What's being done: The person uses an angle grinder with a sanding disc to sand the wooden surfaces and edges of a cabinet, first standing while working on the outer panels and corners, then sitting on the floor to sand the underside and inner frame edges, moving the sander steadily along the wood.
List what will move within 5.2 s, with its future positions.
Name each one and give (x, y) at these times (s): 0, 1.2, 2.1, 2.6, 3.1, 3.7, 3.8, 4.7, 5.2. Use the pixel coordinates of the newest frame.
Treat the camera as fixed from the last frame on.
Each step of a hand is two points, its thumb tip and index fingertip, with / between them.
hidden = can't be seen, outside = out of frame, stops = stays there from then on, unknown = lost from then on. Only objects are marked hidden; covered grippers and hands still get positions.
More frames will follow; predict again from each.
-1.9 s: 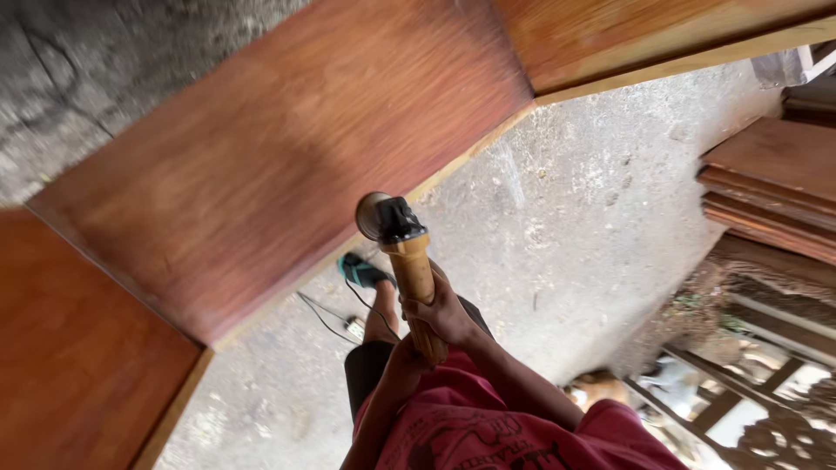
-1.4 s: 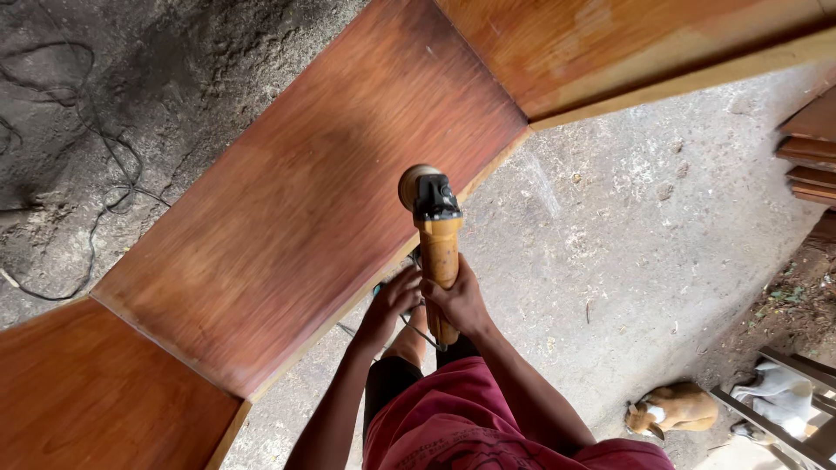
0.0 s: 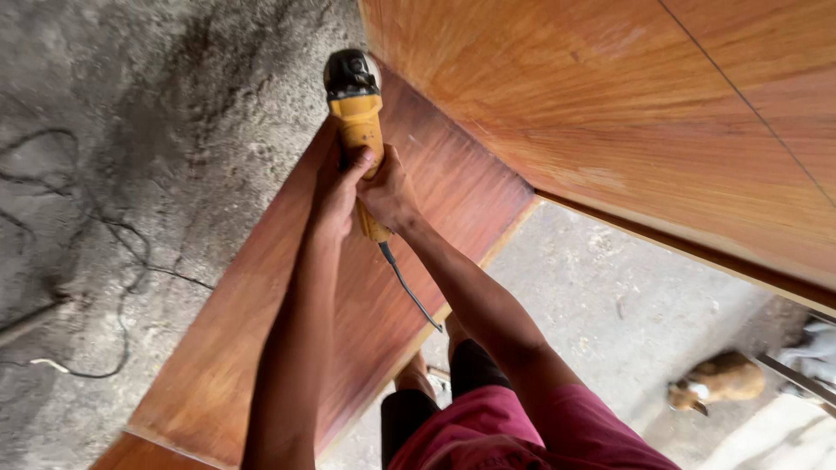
yellow and black corded angle grinder: (359, 133) (362, 130) (370, 135) (397, 155) (400, 172) (407, 164) (416, 171) (437, 197) (467, 214)
left hand: (369, 143)/(351, 118) (370, 140)/(360, 121) (381, 149)/(368, 125) (408, 170)/(397, 143) (411, 193)/(398, 161) (417, 182)/(404, 153) (425, 190)/(411, 159) (446, 218)/(435, 187) (477, 233)/(465, 204)
right hand: (342, 166)/(371, 146) (350, 174)/(377, 157) (357, 180)/(383, 162) (380, 196)/(405, 174) (385, 207)/(405, 179) (394, 203)/(415, 183) (402, 208)/(422, 187) (427, 238)/(446, 219) (450, 246)/(467, 229)

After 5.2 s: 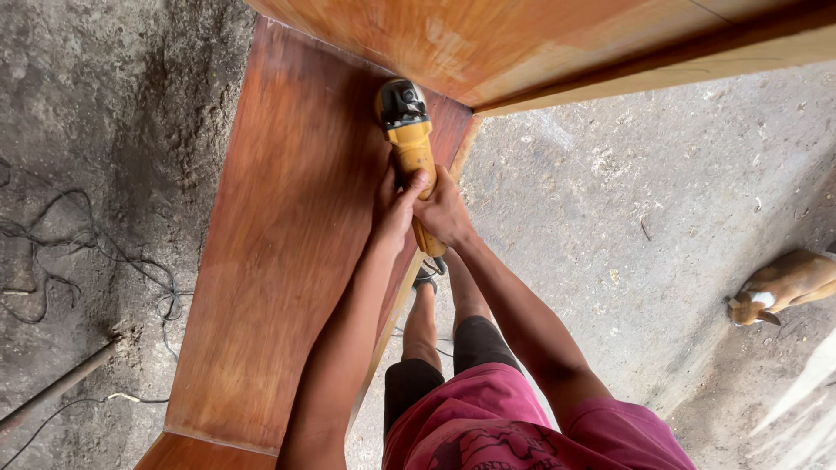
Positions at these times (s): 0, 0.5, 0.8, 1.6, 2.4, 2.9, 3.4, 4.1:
yellow and black corded angle grinder: (413, 155) (445, 182) (420, 165) (451, 176) (459, 204) (498, 191) (506, 211) (506, 165)
left hand: (424, 171)/(412, 148) (453, 200)/(435, 169) (429, 184)/(417, 157) (459, 196)/(450, 172) (473, 224)/(458, 196) (519, 205)/(489, 182) (529, 223)/(489, 203) (531, 172)/(489, 160)
right hand: (402, 192)/(421, 172) (427, 208)/(446, 187) (415, 207)/(433, 185) (437, 210)/(455, 191) (452, 230)/(464, 206) (495, 236)/(500, 204) (518, 226)/(519, 197) (518, 199)/(516, 173)

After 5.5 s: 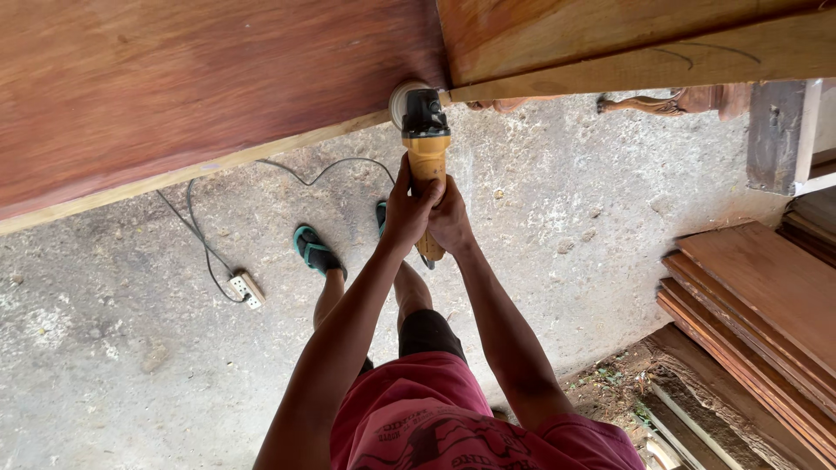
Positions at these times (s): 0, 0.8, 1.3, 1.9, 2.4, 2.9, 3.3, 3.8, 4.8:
yellow and black corded angle grinder: (427, 162) (435, 158) (425, 168) (394, 182) (418, 176) (313, 216) (370, 199) (325, 215) (261, 233)
left hand: (444, 178)/(415, 144) (448, 180)/(412, 147) (440, 187)/(403, 156) (408, 199)/(375, 175) (430, 195)/(392, 163) (328, 233)/(306, 209) (382, 218)/(350, 192) (337, 233)/(312, 209) (270, 251)/(252, 227)
right hand: (410, 197)/(424, 177) (418, 195)/(431, 179) (414, 202)/(428, 183) (403, 220)/(415, 199) (387, 219)/(401, 198) (338, 247)/(349, 218) (344, 234)/(357, 212) (345, 246)/(354, 218) (289, 268)/(301, 236)

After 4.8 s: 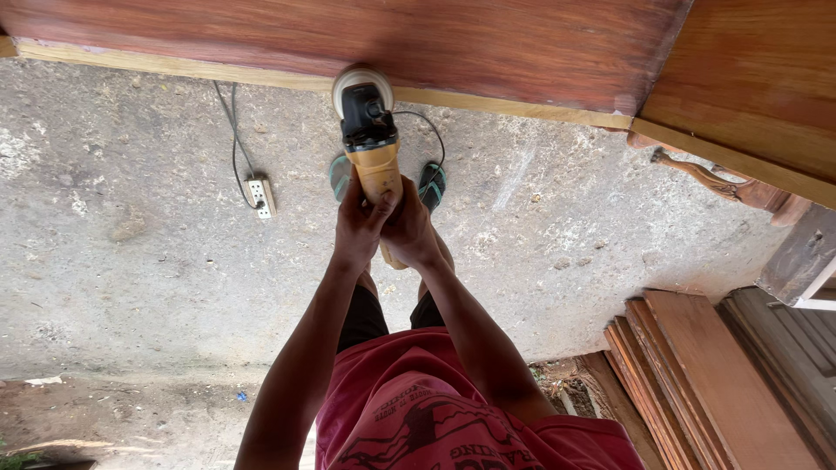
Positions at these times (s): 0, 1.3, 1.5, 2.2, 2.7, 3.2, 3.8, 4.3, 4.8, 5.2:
yellow and black corded angle grinder: (376, 167) (512, 185) (485, 174) (531, 177) (543, 178) (523, 169) (558, 172) (540, 171) (524, 170) (566, 174)
left hand: (392, 194)/(368, 157) (519, 213)/(488, 170) (498, 203)/(468, 160) (538, 206)/(506, 159) (549, 207)/(525, 160) (536, 198)/(518, 153) (571, 198)/(553, 149) (559, 197)/(528, 148) (540, 197)/(511, 150) (574, 201)/(548, 151)
right hand: (389, 213)/(408, 184) (475, 209)/(493, 192) (471, 216)/(490, 192) (502, 209)/(518, 191) (507, 205)/(521, 192) (502, 202)/(517, 186) (526, 196)/(538, 185) (516, 199)/(530, 185) (507, 203)/(522, 185) (529, 201)/(540, 189)

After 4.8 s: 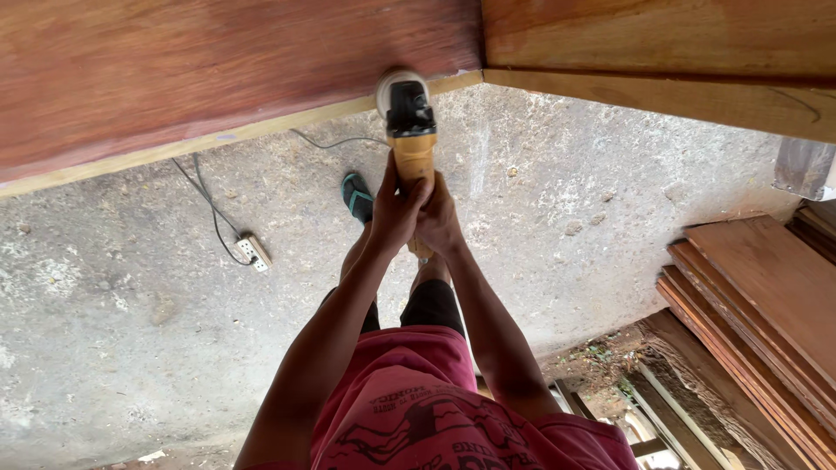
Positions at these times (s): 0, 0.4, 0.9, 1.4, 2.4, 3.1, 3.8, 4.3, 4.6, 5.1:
yellow and black corded angle grinder: (414, 158) (457, 147) (451, 157) (448, 161) (450, 165) (463, 147) (438, 152) (431, 160) (371, 174) (323, 181)
left hand: (430, 180)/(396, 143) (470, 171)/(435, 131) (462, 183)/(426, 141) (460, 185)/(426, 150) (462, 191)/(430, 154) (474, 172)/(438, 133) (449, 178)/(412, 141) (442, 185)/(404, 147) (383, 194)/(343, 167) (330, 199)/(299, 178)
right hand: (411, 195)/(425, 172) (429, 186)/(441, 170) (429, 195)/(442, 175) (424, 197)/(437, 180) (439, 197)/(453, 178) (441, 186)/(455, 167) (418, 201)/(432, 171) (392, 204)/(404, 171) (362, 213)/(374, 184) (338, 222)/(353, 189)

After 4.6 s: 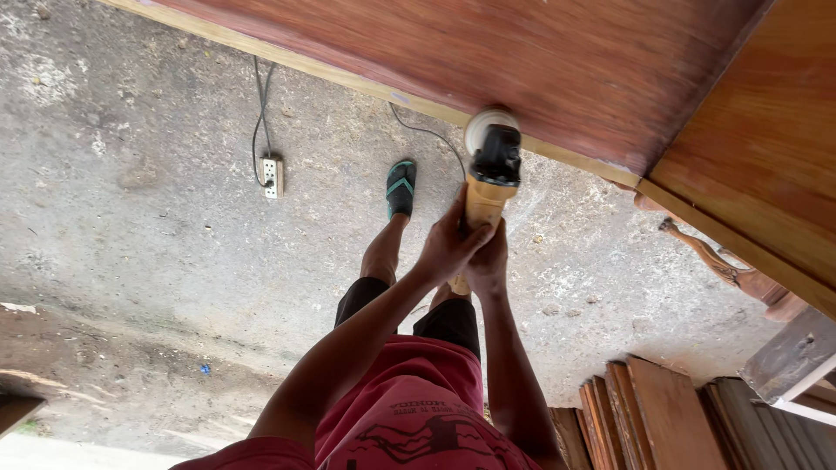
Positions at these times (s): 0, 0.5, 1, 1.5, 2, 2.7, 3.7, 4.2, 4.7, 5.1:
yellow and black corded angle grinder: (485, 202) (440, 182) (472, 197) (360, 155) (271, 126) (465, 190) (527, 179) (554, 163) (560, 157) (561, 160)
left hand: (491, 229)/(463, 181) (446, 207)/(417, 166) (478, 223)/(451, 173) (357, 177)/(337, 136) (273, 148)/(267, 110) (463, 218)/(451, 164) (515, 203)/(533, 168) (541, 186)/(560, 149) (545, 175)/(559, 139) (545, 179)/(559, 144)
right hand: (455, 229)/(476, 209) (429, 225)/(454, 202) (437, 222)/(462, 196) (338, 187)/(368, 165) (266, 164)/(297, 132) (433, 215)/(456, 206) (497, 191)/(515, 189) (526, 163)/(534, 168) (536, 156)/(545, 164) (536, 158)/(542, 166)

